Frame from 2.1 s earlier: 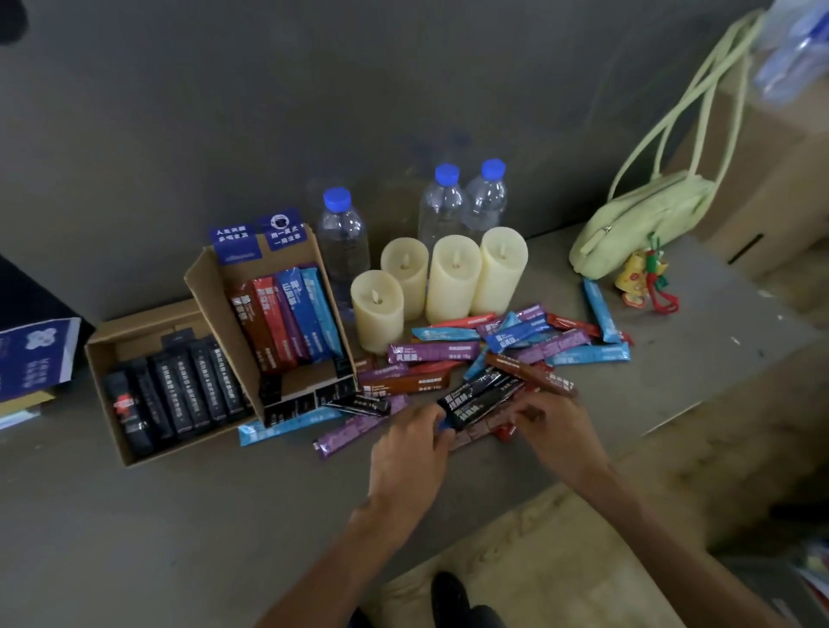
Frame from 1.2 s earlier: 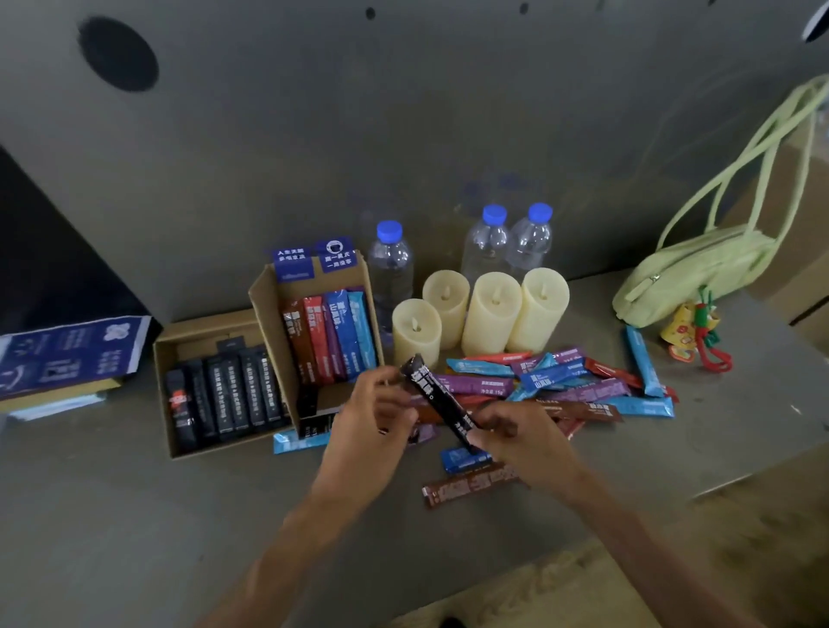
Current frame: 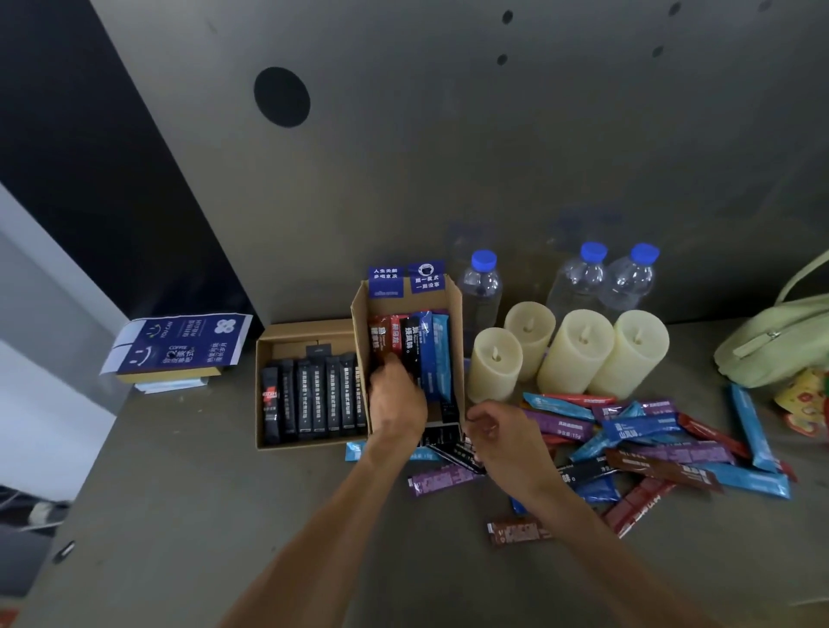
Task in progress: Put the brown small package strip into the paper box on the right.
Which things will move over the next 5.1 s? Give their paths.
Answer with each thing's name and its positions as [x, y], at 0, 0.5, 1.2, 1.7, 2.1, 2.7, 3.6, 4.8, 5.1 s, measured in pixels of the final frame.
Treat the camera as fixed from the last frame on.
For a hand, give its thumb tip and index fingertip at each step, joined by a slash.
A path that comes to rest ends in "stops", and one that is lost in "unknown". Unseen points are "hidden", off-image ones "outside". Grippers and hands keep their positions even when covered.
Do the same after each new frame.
brown package strip: [522, 531] [522, 531] [522, 531] [522, 531] [554, 520] [550, 516] [407, 361] [397, 351] [394, 349]
left hand: [407, 381]/[404, 368] [411, 379]/[411, 369] [425, 390]/[422, 393] [454, 531]/[449, 533] [531, 548]/[531, 519] [529, 526]/[548, 531] [366, 404]/[360, 395] [365, 401]/[360, 397] [329, 485]/[341, 477]
right hand: [469, 424]/[463, 422] [461, 418]/[463, 427] [470, 429]/[468, 431] [538, 514]/[533, 508] [597, 549]/[588, 542] [606, 505]/[599, 502] [400, 368]/[410, 355] [395, 369]/[400, 375] [421, 457]/[421, 461]

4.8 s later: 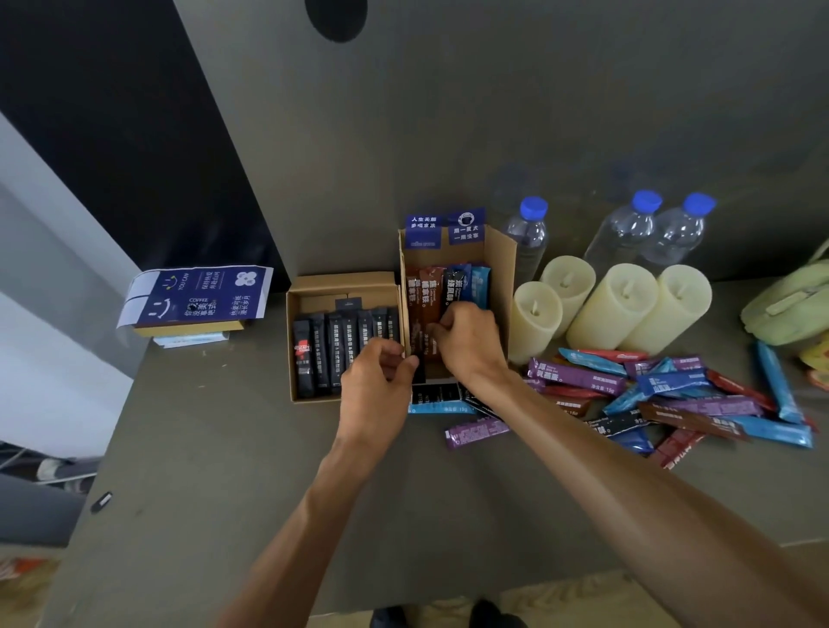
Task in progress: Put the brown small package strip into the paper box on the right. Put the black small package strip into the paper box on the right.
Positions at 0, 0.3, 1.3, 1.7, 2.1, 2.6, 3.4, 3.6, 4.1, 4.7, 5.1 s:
light blue package strip: [438, 407] [438, 407] [380, 476] [385, 480] [436, 369] [477, 311] [470, 302] [468, 290] [467, 289] [469, 298] [468, 305]
left hand: [410, 353]/[404, 349] [372, 436]/[383, 428] [339, 485]/[338, 466] [357, 470]/[358, 465] [430, 395]/[435, 390] [463, 335]/[465, 335] [465, 324]/[460, 314] [467, 345]/[470, 297] [463, 350]/[471, 294] [468, 350]/[474, 310] [459, 444]/[458, 437]
right hand: [432, 323]/[438, 328] [467, 409]/[467, 412] [442, 448]/[440, 432] [413, 471]/[411, 457] [453, 402]/[449, 402] [504, 363]/[501, 367] [506, 361]/[503, 371] [507, 359]/[504, 372] [506, 361]/[505, 373] [511, 370]/[504, 369] [538, 429]/[532, 426]

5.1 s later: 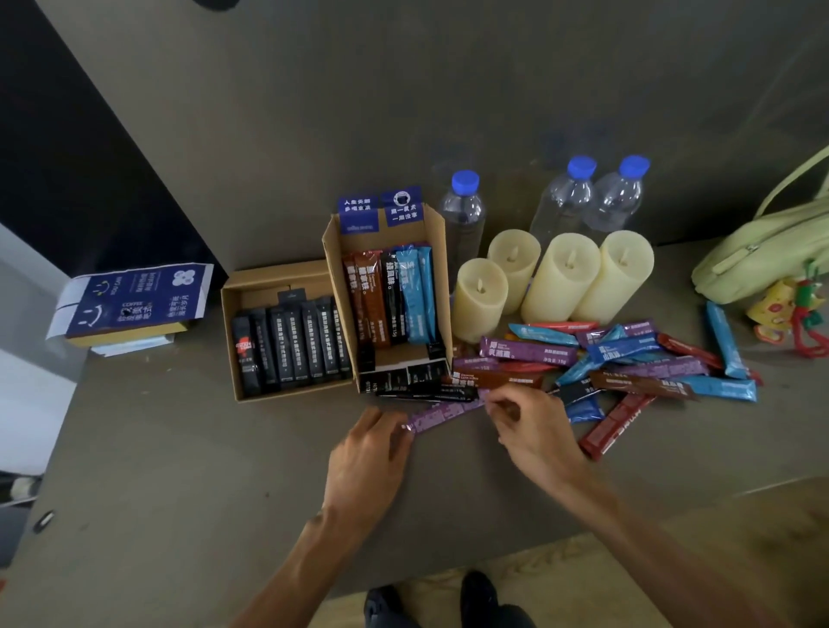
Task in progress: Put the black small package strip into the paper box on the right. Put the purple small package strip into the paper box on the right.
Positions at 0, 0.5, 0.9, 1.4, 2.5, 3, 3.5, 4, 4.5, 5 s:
black package strip: [430, 392] [418, 401] [419, 427] [421, 432] [364, 311] [362, 302] stops
purple package strip: [444, 412] [441, 435] [440, 454] [440, 454] [440, 454] [440, 454] [440, 454] [462, 443] [472, 427] [482, 435]
left hand: [409, 429]/[408, 422] [420, 448]/[427, 423] [377, 431]/[368, 424] [382, 454]/[380, 458] [348, 342]/[346, 336] [346, 340]/[345, 334] [348, 351]/[341, 341] [412, 451]/[407, 443] [452, 453]/[440, 454] [453, 464]/[437, 456]
right hand: [488, 407]/[481, 405] [461, 415]/[454, 411] [466, 432]/[458, 428] [463, 431]/[460, 405] [380, 329]/[373, 333] [368, 316]/[367, 319] [370, 327]/[377, 337] [494, 429]/[499, 437] [509, 446]/[509, 462] [512, 413]/[501, 403]

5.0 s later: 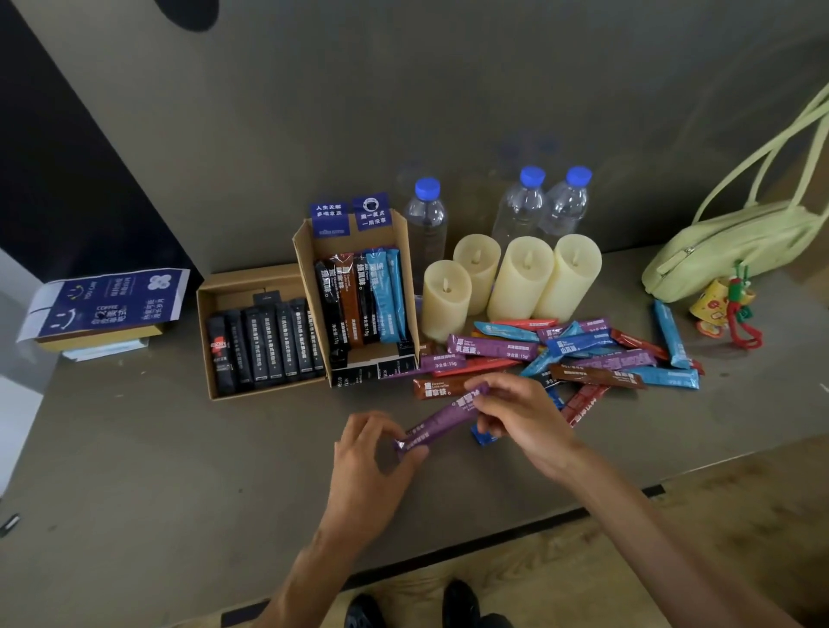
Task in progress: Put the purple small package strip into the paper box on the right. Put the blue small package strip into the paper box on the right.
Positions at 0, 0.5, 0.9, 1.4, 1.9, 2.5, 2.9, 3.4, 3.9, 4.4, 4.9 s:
purple package strip: [444, 418] [442, 404] [394, 336] [394, 290] stops
dark blue package strip: [484, 436] [484, 436] [484, 436] [484, 436] [484, 436] [484, 436] [484, 436] [532, 412] [508, 394] [476, 377] [407, 365]
left hand: [419, 450]/[404, 442] [415, 442]/[422, 438] [392, 377]/[393, 377] [387, 323]/[395, 311] [384, 324]/[384, 313] [389, 328]/[389, 313] [453, 386]/[452, 380] [505, 428]/[495, 410] [479, 384]/[484, 373] [435, 350]/[450, 360] [392, 349]/[399, 364]
right hand: [474, 400]/[464, 392] [451, 402]/[447, 401] [427, 345]/[424, 347] [421, 348]/[415, 353] [421, 346]/[418, 351] [433, 352]/[423, 354] [543, 401]/[534, 405] [585, 425]/[576, 423] [527, 416]/[531, 400] [520, 404]/[506, 393] [430, 392]/[427, 399]

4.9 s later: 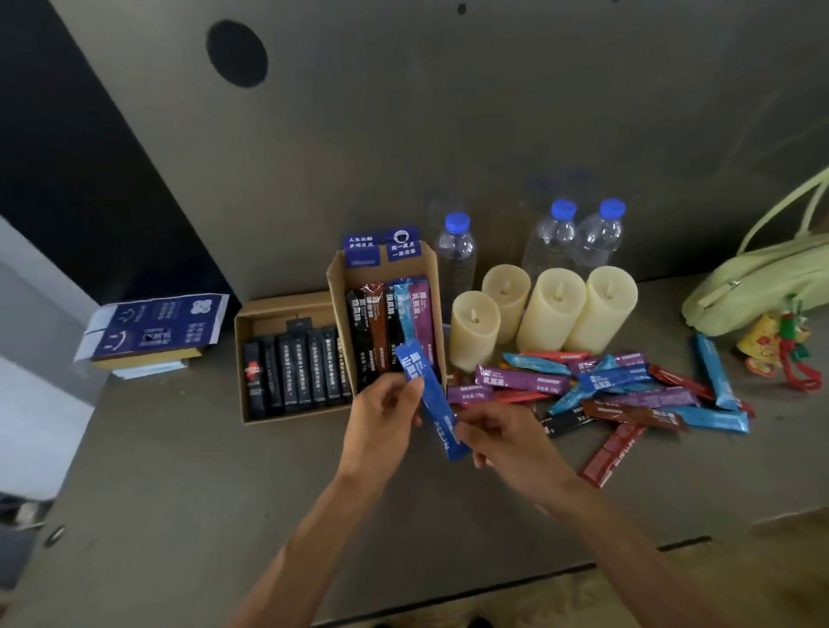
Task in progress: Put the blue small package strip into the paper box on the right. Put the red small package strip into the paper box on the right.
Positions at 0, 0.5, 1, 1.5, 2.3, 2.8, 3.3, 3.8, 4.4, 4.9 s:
dark blue package strip: [433, 399] [387, 319] [392, 319] [392, 310] [395, 326] stops
red package strip: [611, 453] [611, 453] [611, 453] [611, 453] [611, 453] [611, 453] [613, 472] [571, 423] [532, 431] [415, 404]
left hand: [418, 382]/[425, 398] [392, 344]/[392, 345] [396, 352]/[381, 332] [398, 360]/[389, 327] [464, 388]/[457, 389] [620, 464]/[598, 458] [600, 487]/[589, 477] [524, 433]/[522, 421] [485, 407]/[479, 393] [379, 381]/[375, 369]
right hand: [455, 427]/[452, 434] [441, 377]/[442, 381] [443, 375]/[443, 378] [442, 376]/[443, 376] [495, 404]/[493, 404] [643, 481]/[635, 487] [656, 452]/[647, 463] [632, 422]/[611, 423] [566, 456]/[560, 445] [423, 428]/[425, 428]

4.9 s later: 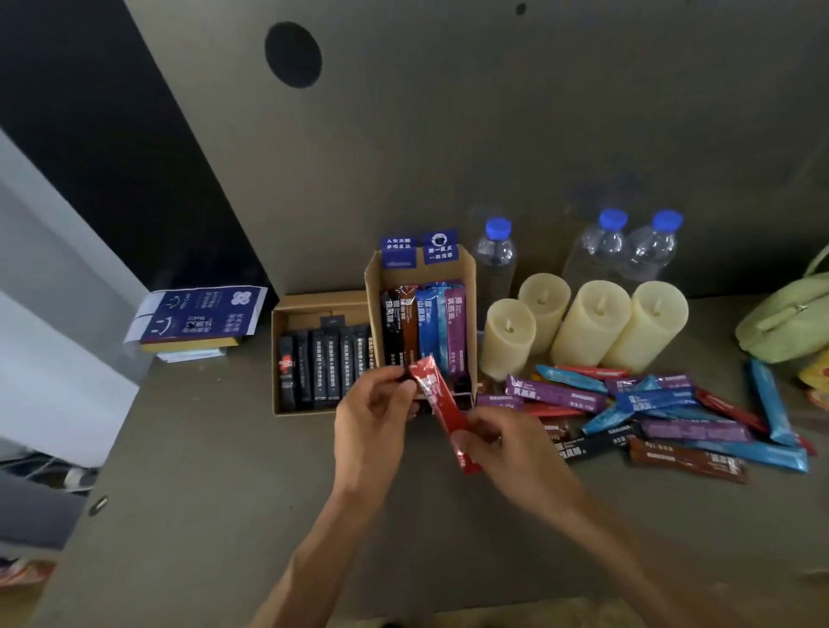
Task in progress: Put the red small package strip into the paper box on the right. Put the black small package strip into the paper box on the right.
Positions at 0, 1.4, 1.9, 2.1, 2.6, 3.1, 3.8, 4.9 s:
red package strip: [444, 412] [406, 316] [408, 327] stops
black package strip: [596, 443] [596, 443] [596, 443] [596, 443] [596, 443] [595, 431] [573, 410] [442, 322]
left hand: [409, 385]/[406, 373] [379, 360]/[374, 359] [384, 403]/[383, 396] [444, 422]/[444, 417] [571, 454]/[559, 437] [576, 404]/[573, 406] [571, 415]/[573, 410] [435, 343]/[430, 330]
right hand: [451, 436]/[453, 437] [411, 352]/[413, 348] [436, 400]/[444, 404] [514, 437]/[523, 447] [626, 478]/[629, 486] [620, 448]/[615, 442] [588, 447]/[591, 458] [476, 385]/[472, 394]

